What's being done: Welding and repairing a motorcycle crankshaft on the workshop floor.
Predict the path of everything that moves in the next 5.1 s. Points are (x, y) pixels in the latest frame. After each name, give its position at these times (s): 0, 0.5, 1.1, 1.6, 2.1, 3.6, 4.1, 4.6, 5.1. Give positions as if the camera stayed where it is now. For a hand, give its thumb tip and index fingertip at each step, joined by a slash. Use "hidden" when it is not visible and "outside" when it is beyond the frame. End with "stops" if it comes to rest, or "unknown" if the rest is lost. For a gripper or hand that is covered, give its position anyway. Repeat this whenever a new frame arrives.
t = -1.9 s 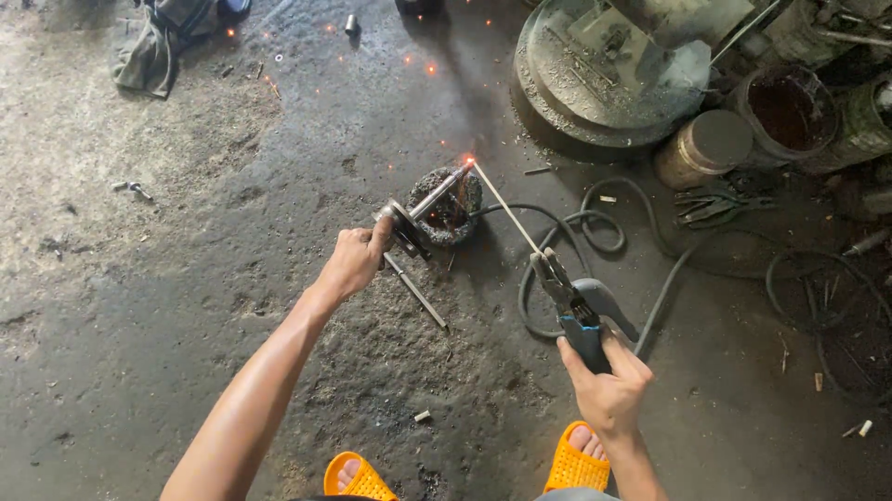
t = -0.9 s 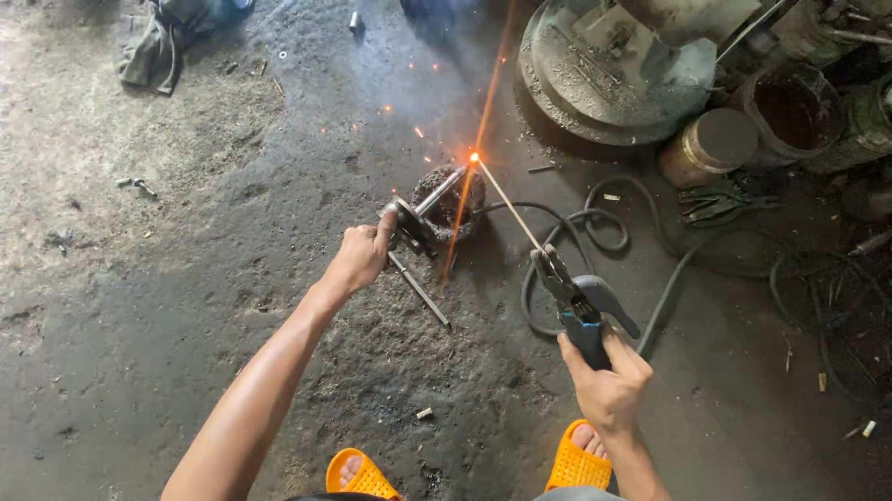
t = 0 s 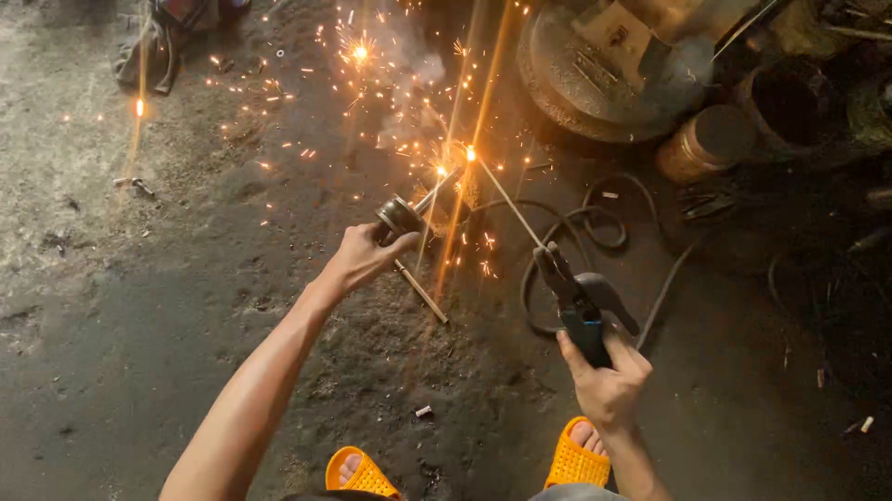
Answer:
left hand: (411, 238)/(408, 245) (400, 219)/(381, 261) (407, 232)/(396, 248) (405, 222)/(390, 261) (401, 224)/(408, 250) (413, 236)/(405, 242) (403, 222)/(387, 266) (385, 223)/(393, 239) (389, 213)/(379, 263)

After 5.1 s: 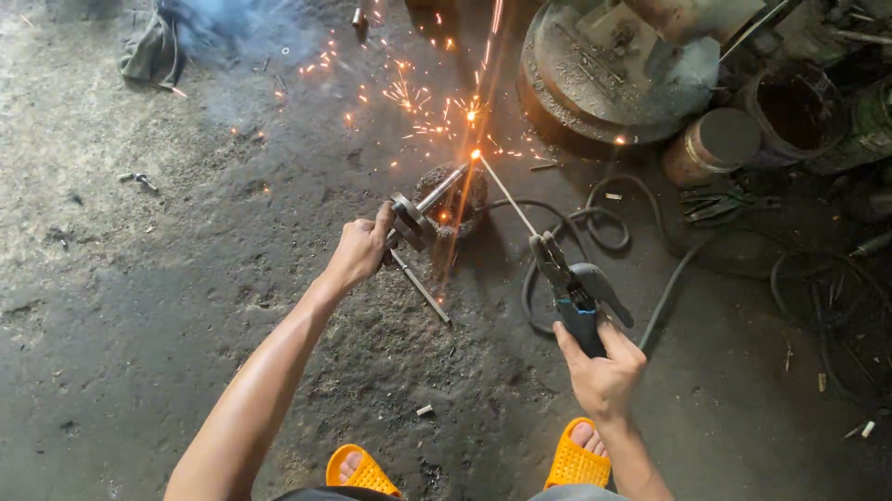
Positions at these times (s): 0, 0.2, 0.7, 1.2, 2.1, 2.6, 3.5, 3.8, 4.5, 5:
steel motorcycle crankshaft: (410, 218) (411, 218) (410, 219) (409, 221) (408, 220) (418, 219) (415, 220) (414, 225) (412, 238) (386, 316)
blue and black electrode holder with welding rod: (573, 298) (572, 298) (573, 300) (574, 301) (577, 297) (577, 298) (575, 295) (649, 333) (753, 385) (763, 321)
left hand: (389, 206)/(378, 256) (390, 204)/(373, 250) (386, 206)/(388, 243) (378, 203)/(385, 252) (377, 198)/(403, 240) (407, 219)/(399, 255) (396, 203)/(394, 252) (388, 208)/(390, 250) (413, 252)/(402, 277) (404, 337)/(391, 340)
right hand: (562, 328)/(574, 314) (562, 329)/(574, 314) (582, 333)/(588, 320) (563, 332)/(576, 318) (566, 328)/(583, 315) (564, 328)/(579, 313) (563, 327)/(583, 304) (578, 325)/(596, 310) (755, 398)/(772, 397) (523, 320)/(530, 302)

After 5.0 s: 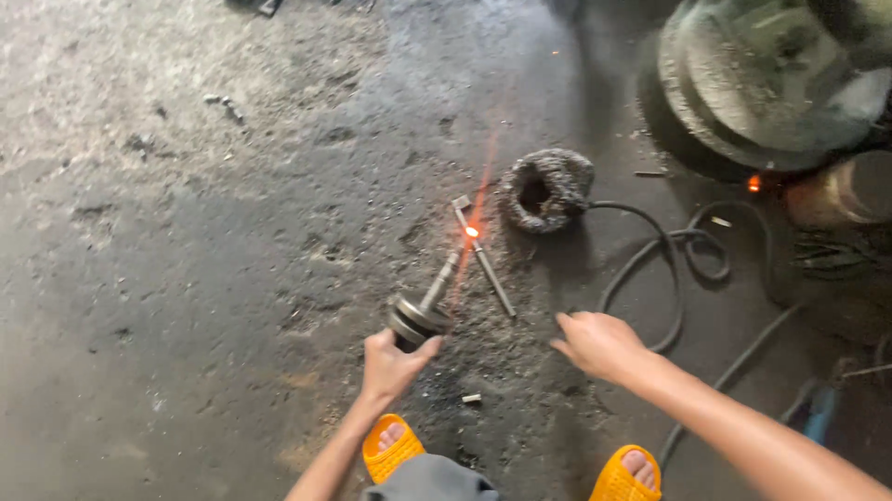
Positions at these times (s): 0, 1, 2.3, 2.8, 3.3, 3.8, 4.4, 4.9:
thin metal chipping tool with bent tip: (484, 260) (498, 217) (447, 247) (440, 247) (440, 248) (435, 252) (449, 248) (449, 252)
left hand: (436, 341)/(422, 340) (392, 303)/(440, 319) (387, 305)/(436, 320) (389, 308)/(435, 322) (388, 310)/(434, 324) (391, 312)/(437, 327) (391, 296)/(427, 326) (415, 303)/(426, 335)
right hand: (560, 345)/(570, 327) (502, 208)/(494, 209) (442, 246)/(435, 240) (436, 245)/(430, 241) (434, 246)/(427, 243) (431, 249)/(425, 248) (447, 246)/(439, 243) (442, 246)/(436, 245)

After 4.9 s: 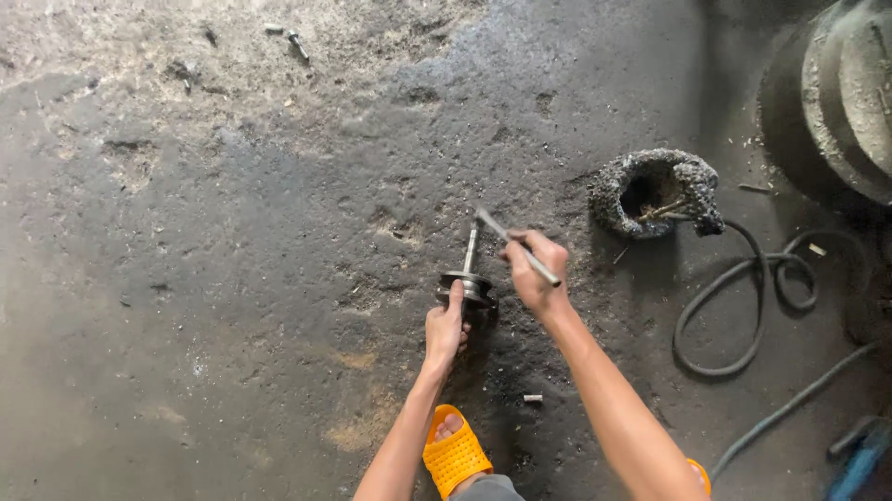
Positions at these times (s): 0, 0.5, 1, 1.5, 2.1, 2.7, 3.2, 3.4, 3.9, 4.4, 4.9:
steel motorcycle crankshaft: (466, 285) (449, 279) (540, 239) (595, 227) (614, 210) (622, 212) (615, 205) (618, 209) (613, 211) (611, 207) (617, 212)
blue and black electrode holder with welding rod: (864, 458) (864, 458) (834, 446) outside outside (849, 412) (821, 464) (772, 415) (777, 395) (764, 388) (757, 381)
thin metal chipping tool with bent tip: (519, 248) (528, 266) stops
left hand: (458, 286)/(464, 320) (436, 285)/(423, 325) (546, 277)/(509, 274) (598, 272)/(579, 243) (626, 243)/(593, 232) (641, 263)/(578, 241) (628, 250)/(589, 228) (626, 246)/(610, 228) (620, 244)/(600, 231) (621, 243)/(598, 221) (631, 248)/(625, 232)
right hand: (513, 242)/(504, 237) (620, 379)/(614, 366) (807, 474)/(845, 488) outside/(877, 499) outside (813, 413)/(869, 419) (789, 472)/(812, 481) (747, 427)/(783, 425) (749, 413)/(792, 404) (737, 412)/(785, 399) (731, 404)/(775, 396)

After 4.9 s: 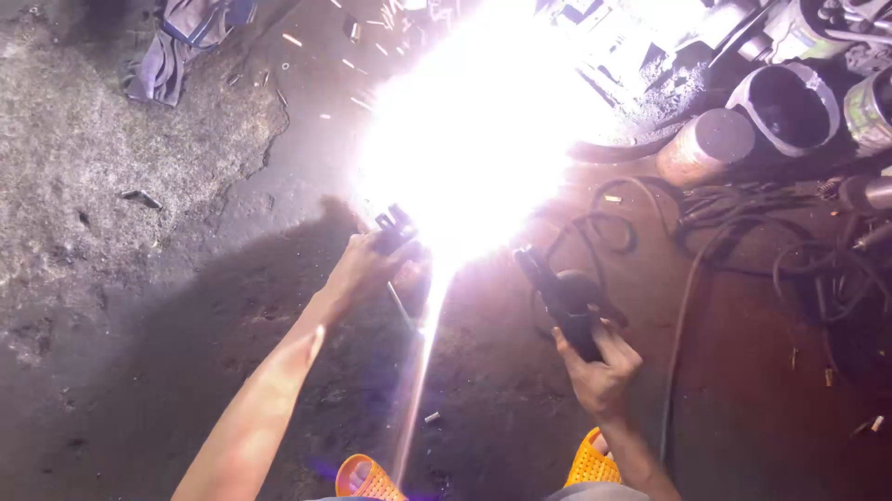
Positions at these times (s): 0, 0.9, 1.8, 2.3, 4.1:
blue and black electrode holder with welding rod: (566, 308) (567, 308) (567, 303) (563, 305) (586, 329)
left hand: (418, 246)/(422, 238) (407, 228)/(389, 264) (411, 241)/(406, 257) (400, 228)/(377, 268) (388, 218)/(385, 260)

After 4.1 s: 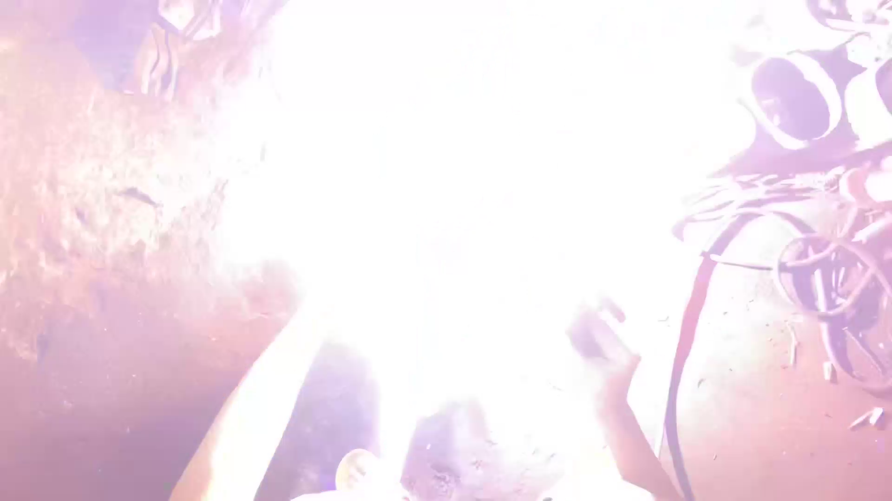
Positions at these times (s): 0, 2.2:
left hand: (386, 222)/(384, 264) (402, 255)/(411, 251)
right hand: (561, 332)/(578, 315) (669, 241)/(678, 223)

